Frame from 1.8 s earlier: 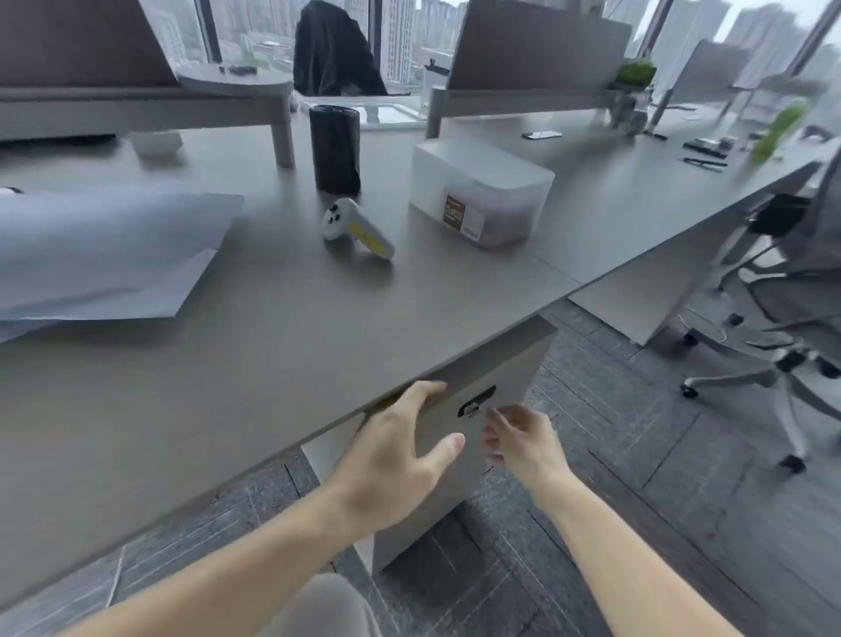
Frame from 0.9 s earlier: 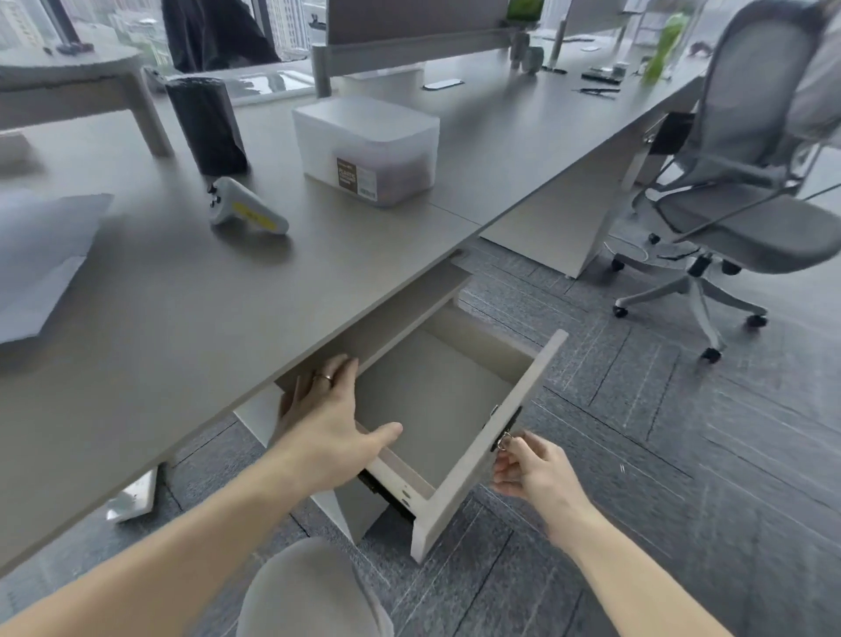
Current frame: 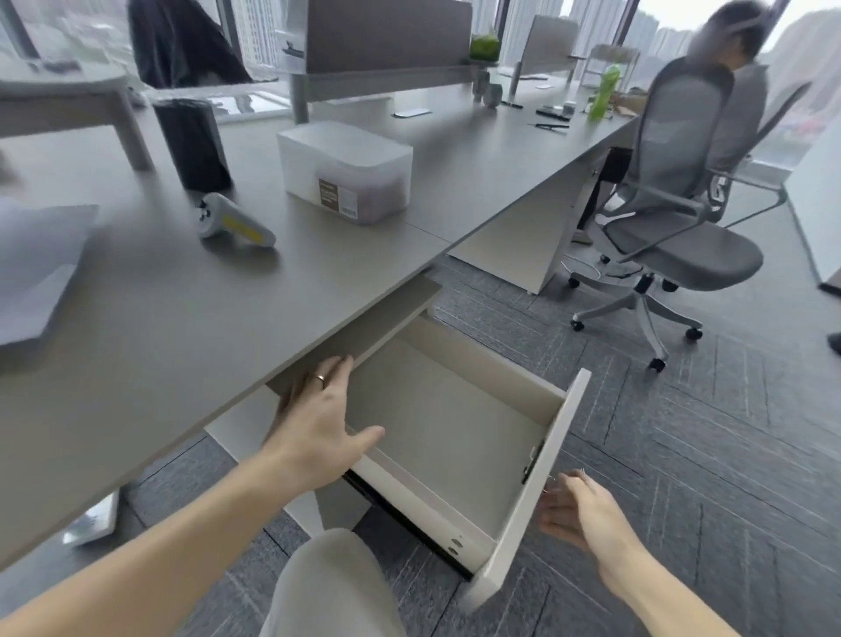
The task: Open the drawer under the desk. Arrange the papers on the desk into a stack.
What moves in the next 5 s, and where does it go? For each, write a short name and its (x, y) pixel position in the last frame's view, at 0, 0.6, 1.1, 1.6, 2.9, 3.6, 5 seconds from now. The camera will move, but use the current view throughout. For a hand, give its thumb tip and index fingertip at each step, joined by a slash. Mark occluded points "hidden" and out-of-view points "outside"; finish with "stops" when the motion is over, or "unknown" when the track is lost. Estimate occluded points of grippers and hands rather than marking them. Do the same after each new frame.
stack of white papers: (37, 263) (37, 263) outside outside outside outside hidden
left hand: (386, 424)/(350, 351) outside outside outside outside outside outside
right hand: (564, 479)/(549, 485) (22, 281)/(41, 272) outside/(40, 259) outside outside outside outside

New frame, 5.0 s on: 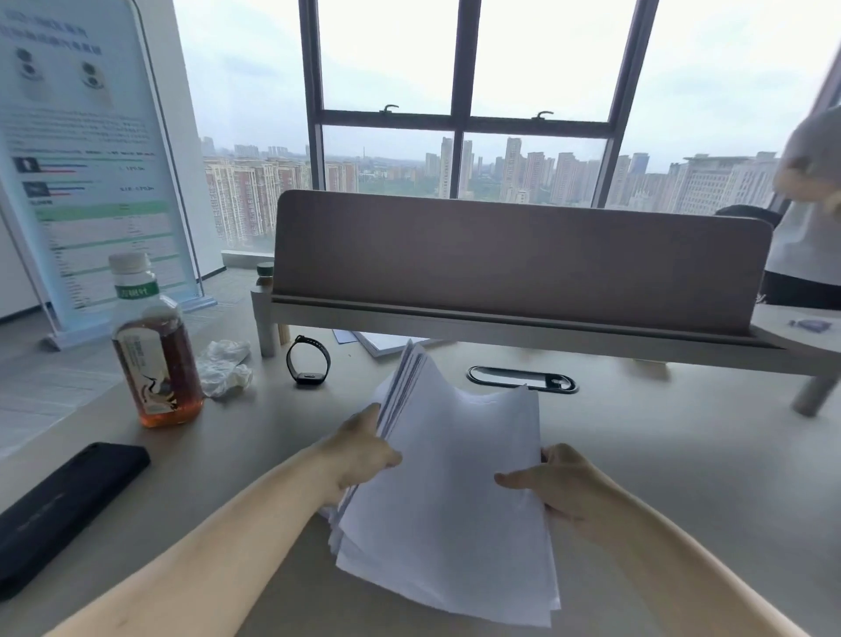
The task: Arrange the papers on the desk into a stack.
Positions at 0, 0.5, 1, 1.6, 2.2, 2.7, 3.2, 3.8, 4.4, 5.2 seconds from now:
stack of white papers: (449, 489) (410, 469) (456, 486) (535, 413) (542, 418) (535, 364) (532, 403) (543, 411) (528, 401) (529, 403)
left hand: (399, 457)/(393, 432) (384, 427)/(359, 418) (416, 441)/(428, 413) (481, 384)/(472, 347) (467, 426)/(470, 409) (457, 386)/(460, 351) (452, 413)/(463, 388) (582, 318)/(601, 230) (455, 415)/(470, 383) (449, 435)/(468, 406)
right hand: (493, 490)/(498, 487) (470, 444)/(477, 457) (501, 471)/(506, 462) (588, 387)/(610, 365) (593, 439)/(596, 417) (594, 396)/(594, 372) (596, 434)/(603, 421) (596, 448)/(597, 416) (604, 427)/(594, 407) (594, 444)/(590, 426)

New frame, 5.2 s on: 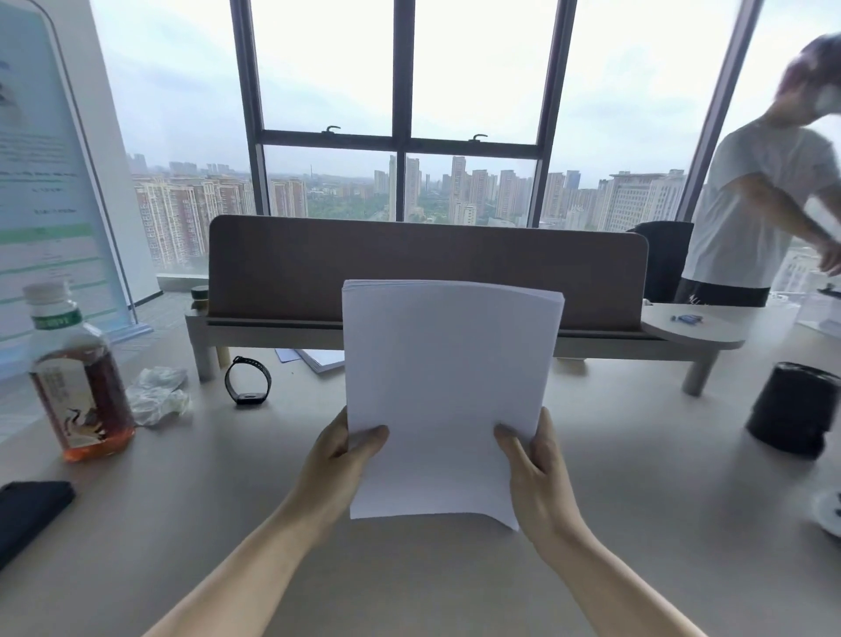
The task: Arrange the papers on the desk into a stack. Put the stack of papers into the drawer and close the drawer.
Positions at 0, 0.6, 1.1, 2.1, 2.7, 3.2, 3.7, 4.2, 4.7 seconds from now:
stack of white papers: (447, 401) (442, 404) (514, 428) (513, 433) outside hidden hidden outside outside
left hand: (378, 437)/(394, 408) (376, 446)/(391, 412) (443, 476)/(461, 438) (441, 444)/(458, 408) outside unknown
right hand: (503, 432)/(499, 416) (509, 445)/(505, 436) (590, 478)/(586, 463) (601, 462)/(598, 455) unknown

